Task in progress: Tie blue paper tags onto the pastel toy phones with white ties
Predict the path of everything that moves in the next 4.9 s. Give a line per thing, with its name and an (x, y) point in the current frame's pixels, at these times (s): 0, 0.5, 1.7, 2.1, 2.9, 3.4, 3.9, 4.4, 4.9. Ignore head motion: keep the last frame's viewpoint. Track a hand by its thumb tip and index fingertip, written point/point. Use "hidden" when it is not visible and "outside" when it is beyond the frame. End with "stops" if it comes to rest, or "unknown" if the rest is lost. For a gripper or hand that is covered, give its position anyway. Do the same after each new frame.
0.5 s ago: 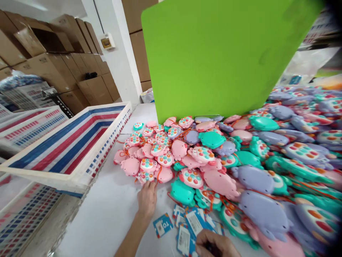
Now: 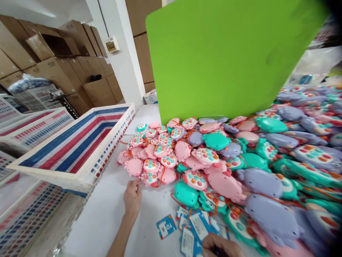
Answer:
pink toy phone: (150, 179) (150, 181) (163, 192) (173, 192) (205, 220) (204, 223) hidden hidden hidden
blue paper tag: hidden (197, 219) (190, 241) (202, 225) hidden hidden hidden hidden hidden
thin white tie: hidden hidden hidden hidden (212, 197) (210, 201) (210, 205) (206, 200) (208, 201)
left hand: (139, 184)/(141, 179) (145, 189)/(146, 193) (172, 198)/(173, 205) (183, 202)/(185, 211) (203, 203)/(205, 209) (210, 201)/(210, 202) (207, 207)/(216, 207) (200, 202)/(211, 201) (205, 204)/(210, 207)

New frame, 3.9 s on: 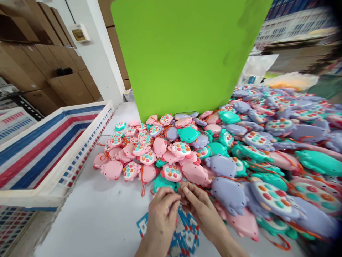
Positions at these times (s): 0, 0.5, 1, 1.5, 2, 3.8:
left hand: (178, 200)/(186, 199) (172, 196)/(181, 193) (177, 197)/(181, 199) (176, 196)/(179, 201) (174, 200)/(181, 207) (148, 240)/(150, 229)
right hand: (184, 188)/(183, 196) (182, 188)/(181, 197) (183, 189)/(181, 196) (180, 192)/(177, 198) (181, 197)/(175, 187) outside/(192, 256)

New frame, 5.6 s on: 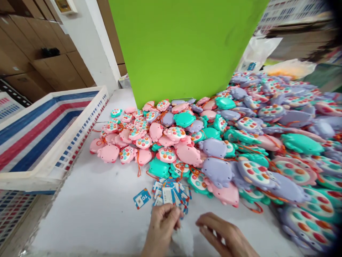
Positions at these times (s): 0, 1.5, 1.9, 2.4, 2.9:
blue paper tag: (142, 198) (144, 191) (159, 191) (160, 199) (164, 209)
thin white tie: (180, 218) (165, 200) (166, 189) (166, 196) (165, 200)
left hand: (181, 208)/(185, 222) (145, 193)/(143, 197) (164, 196)/(160, 201) (164, 206)/(166, 202) (163, 202)/(167, 207)
right hand: (198, 224)/(193, 224) (168, 201)/(169, 209) (168, 193)/(169, 201) (168, 193)/(172, 202) (168, 202)/(170, 208)

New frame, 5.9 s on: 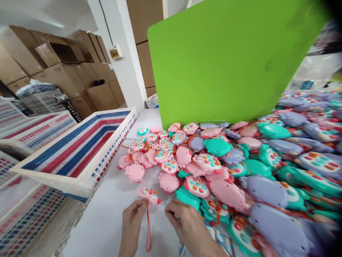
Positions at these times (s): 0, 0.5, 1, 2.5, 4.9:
pink toy phone: (150, 195) (164, 204) (174, 201) (185, 203) hidden
blue paper tag: hidden hidden (204, 246) (210, 250) hidden
thin white tie: hidden (169, 209) (183, 209) (204, 212) hidden
left hand: (148, 204)/(150, 206) (170, 217)/(173, 221) (180, 209)/(182, 217) (203, 215)/(205, 219) unknown
right hand: (169, 212)/(166, 220) (172, 211)/(167, 216) (191, 209)/(186, 212) (211, 210)/(206, 203) outside

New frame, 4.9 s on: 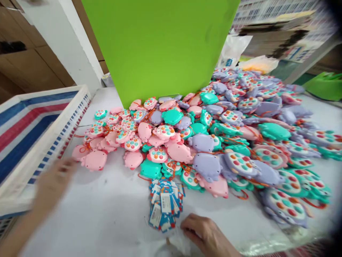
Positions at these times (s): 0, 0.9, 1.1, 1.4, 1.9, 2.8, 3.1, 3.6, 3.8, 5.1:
blue paper tag: (166, 202) (166, 202) (166, 202) (166, 202) (168, 202) (166, 197) (161, 196) (165, 215) (166, 219) hidden
thin white tie: hidden (188, 234) (191, 233) (185, 215) (201, 210) (175, 200) (170, 197) (168, 201) (168, 206) hidden
right hand: (185, 230)/(180, 236) (196, 240)/(199, 254) (200, 237)/(194, 237) (184, 221)/(184, 232) (203, 214)/(206, 226) (177, 203)/(182, 214) (171, 200)/(176, 213) (173, 204)/(172, 214) (172, 210)/(171, 220) unknown

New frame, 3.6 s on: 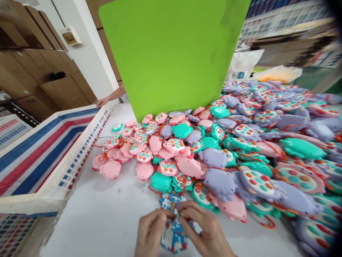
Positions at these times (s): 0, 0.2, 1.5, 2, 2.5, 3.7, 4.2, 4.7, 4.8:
pink toy phone: (110, 169) (110, 169) (110, 169) (110, 169) (125, 170) (158, 206) (168, 217) stops
blue paper tag: (174, 227) (175, 231) hidden hidden (163, 211) (171, 205) (181, 214) (182, 214) (181, 210)
thin white tie: (177, 213) (177, 218) hidden hidden hidden hidden hidden (174, 199) (176, 199)
left hand: (167, 217)/(177, 220) (176, 220)/(178, 223) (147, 184)/(145, 173) unknown

